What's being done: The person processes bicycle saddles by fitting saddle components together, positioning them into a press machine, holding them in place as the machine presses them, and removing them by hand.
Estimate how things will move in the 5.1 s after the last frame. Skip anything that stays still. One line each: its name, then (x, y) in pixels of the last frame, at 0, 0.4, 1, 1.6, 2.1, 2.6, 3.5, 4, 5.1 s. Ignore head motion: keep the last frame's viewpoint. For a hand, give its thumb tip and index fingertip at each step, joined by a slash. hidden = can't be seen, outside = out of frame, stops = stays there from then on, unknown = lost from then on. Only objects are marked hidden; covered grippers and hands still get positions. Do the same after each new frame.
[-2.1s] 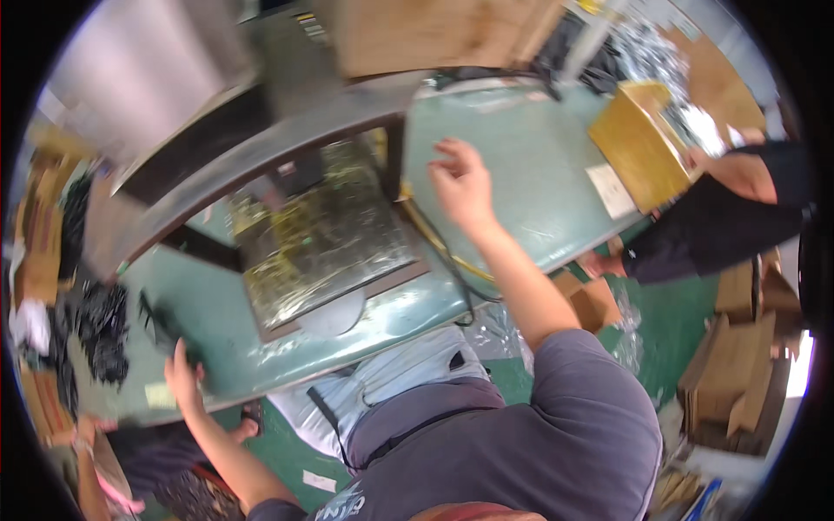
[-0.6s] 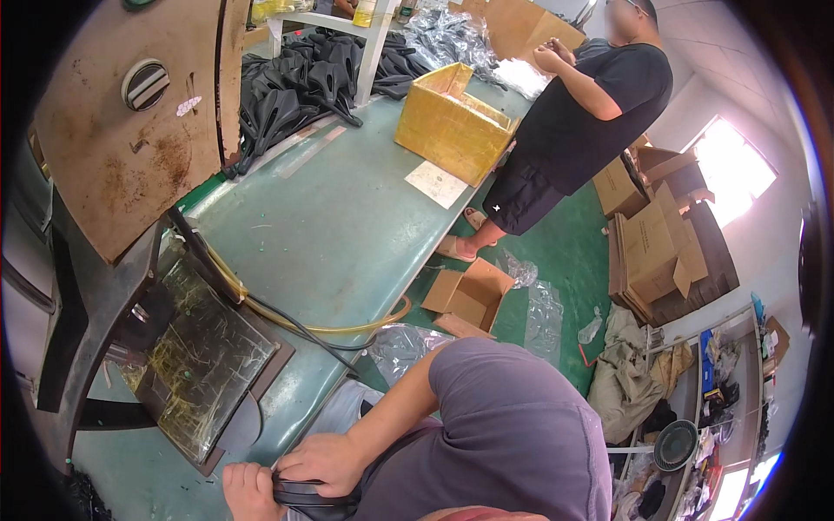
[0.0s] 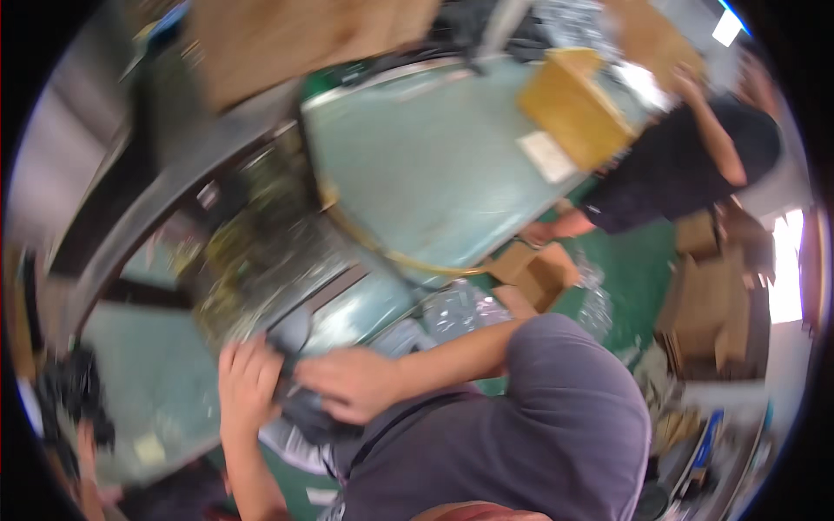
black bicycle saddle: (302, 397) (270, 273) (244, 239) (284, 289) (385, 74) hidden hidden hidden hidden
black bicycle saddle: hidden hidden hidden hidden hidden hidden (96, 462) (96, 462) (213, 369)
left hand: (276, 380)/(275, 361) (247, 275)/(240, 284) (224, 244)/(208, 244) (252, 292)/(250, 288) (297, 361)/(294, 371) (329, 446)/(286, 465) (256, 459)/(229, 494) (181, 410)/(165, 427) (217, 311)/(211, 289)
right hand: (328, 406)/(298, 380) (273, 272)/(263, 239) (230, 249)/(241, 194) (309, 259)/(275, 227) (370, 113)/(390, 100) (334, 212)/(333, 200) (308, 264)/(298, 252) (309, 259)/(299, 254) (277, 314)/(253, 294)

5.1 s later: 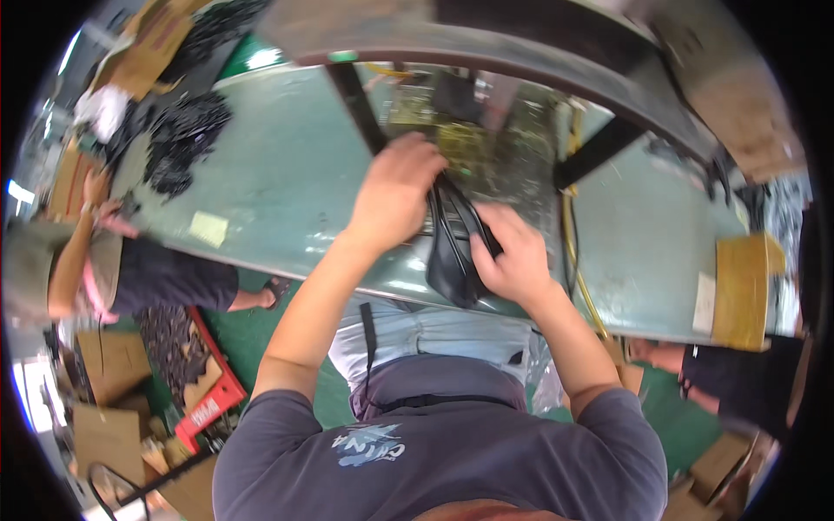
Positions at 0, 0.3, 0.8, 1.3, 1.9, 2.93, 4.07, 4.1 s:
black bicycle saddle: (456, 241) (504, 196) (508, 141) (514, 174) (715, 213) hidden hidden hidden
black bicycle saddle: hidden hidden hidden hidden (279, 199) (256, 190) (493, 145) (494, 141)
left hand: (422, 184)/(436, 164) (482, 162)/(458, 170) (471, 134)/(457, 120) (454, 162)/(447, 145) (428, 244)/(422, 244) (264, 220)/(240, 226) (468, 144)/(456, 150) (466, 139)/(455, 145)
right hand: (476, 236)/(476, 204) (492, 179)/(502, 158) (483, 146)/(511, 126) (511, 170)/(519, 141) (624, 215)/(639, 212) (562, 221)/(566, 206) (486, 156)/(498, 142) (485, 150)/(498, 136)

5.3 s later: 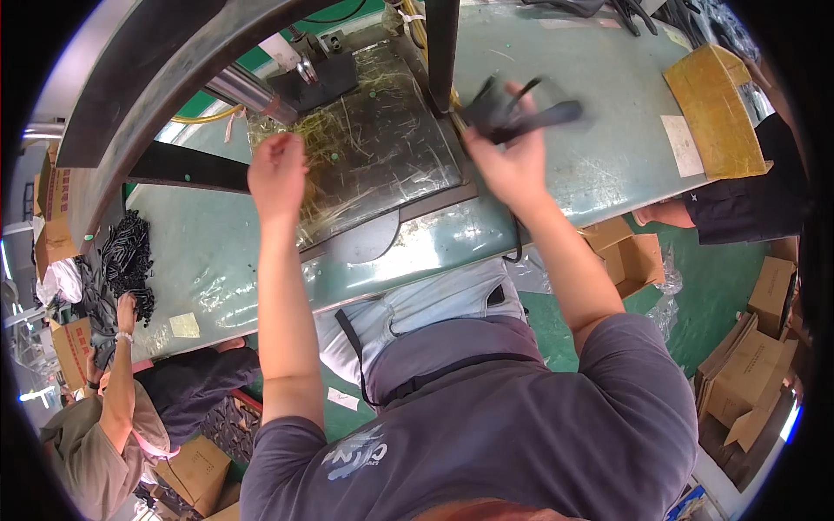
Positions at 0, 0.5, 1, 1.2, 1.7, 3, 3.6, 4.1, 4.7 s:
black bicycle saddle: (512, 115) outside hidden hidden hidden hidden hidden hidden hidden
black rectangular pad: (315, 82) (307, 114) (345, 222) (350, 234) (350, 266) (361, 249) (370, 257) (378, 258) (360, 258)
left hand: (293, 132)/(292, 138) (273, 127)/(275, 130) (298, 254)/(289, 238) (299, 262)/(304, 226) (305, 298)/(302, 245) (335, 261)/(330, 251) (359, 264)/(357, 266) (349, 259)/(349, 246) (350, 255)/(337, 232)
right hand: (464, 133)/(501, 90) (506, 33)/(518, 16) (367, 212)/(362, 188) (362, 232)/(352, 208) (379, 274)/(353, 223) (353, 267)/(348, 241) (366, 255)/(357, 243) (366, 235)/(369, 234) (363, 239)/(362, 232)

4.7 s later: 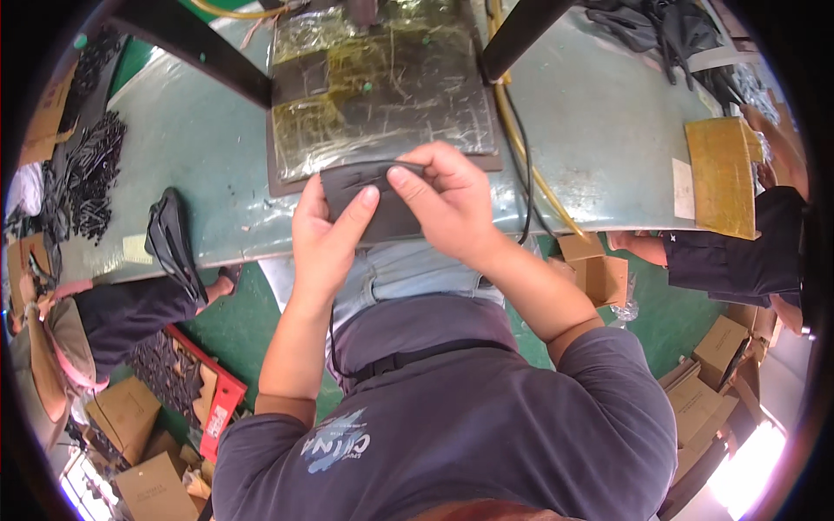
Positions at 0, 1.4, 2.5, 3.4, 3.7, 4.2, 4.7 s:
black bicycle saddle: (172, 241) (172, 241) (172, 241) (172, 241) (173, 232) (176, 234) (341, 201)
black rectangular pad: (375, 199) (372, 141) (393, 133) (392, 46) (396, 20) (406, 8) (412, 6)
left hand: (370, 193)/(357, 165) (297, 109)/(354, 112) (347, 136)/(355, 109) (197, 264)/(188, 255) (181, 264)/(158, 271) (204, 257)/(193, 267) (296, 251)/(288, 203)
right hand: (391, 177)/(392, 170) (417, 134)/(423, 133) (444, 106)/(437, 102) (448, 41)/(447, 39) (450, 22)/(451, 20) (452, 13)/(468, 5) (370, 167)/(326, 124)

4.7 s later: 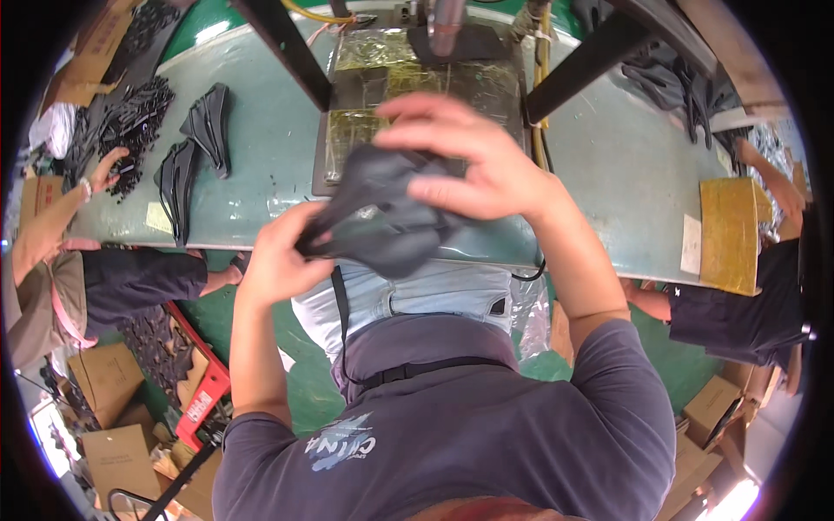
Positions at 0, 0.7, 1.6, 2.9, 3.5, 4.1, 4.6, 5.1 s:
black bicycle saddle: (387, 211) (436, 115) (424, 89) (682, 88) (682, 88) hidden hidden hidden
black bicycle saddle: (176, 186) (176, 186) (176, 186) (176, 169) (205, 226) (326, 208) (435, 163) (441, 77)
left hand: (324, 253)/(325, 206) (428, 95)/(403, 105) (415, 79)/(388, 62) (197, 208)/(178, 214) (232, 274)/(235, 248) (313, 265)/(303, 244) (370, 116)/(357, 99) (414, 75)/(402, 84)
right hand: (417, 185)/(386, 139) (440, 108)/(453, 80) (424, 81)/(468, 58) (617, 58)/(638, 67) (511, 148)/(513, 130) (465, 158)/(458, 145) (450, 162)/(450, 119) (430, 91)/(448, 63)

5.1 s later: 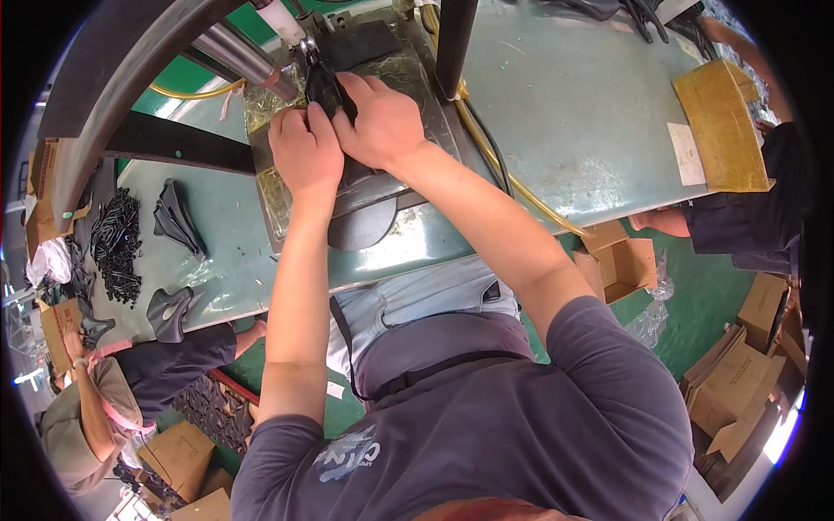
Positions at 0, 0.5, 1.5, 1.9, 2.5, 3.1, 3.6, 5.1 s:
black bicycle saddle: (327, 102) (329, 117) outside outside hidden hidden hidden hidden
black bicycle saddle: (169, 311) (169, 311) (165, 309) (227, 318) (351, 279) (326, 102) (337, 126) hidden
left hand: (315, 105)/(311, 116) (330, 108)/(293, 103) (194, 279)/(187, 275) (166, 293)/(180, 300) (290, 177)/(328, 173) (318, 106)/(315, 115) (328, 108)/(297, 105) (223, 281)/(207, 266)
right hand: (336, 112)/(342, 77) (329, 106)/(365, 58) outside (418, 133)/(409, 114) (400, 279)/(371, 232) (340, 111)/(334, 69) (329, 105)/(369, 55) (397, 129)/(385, 114)

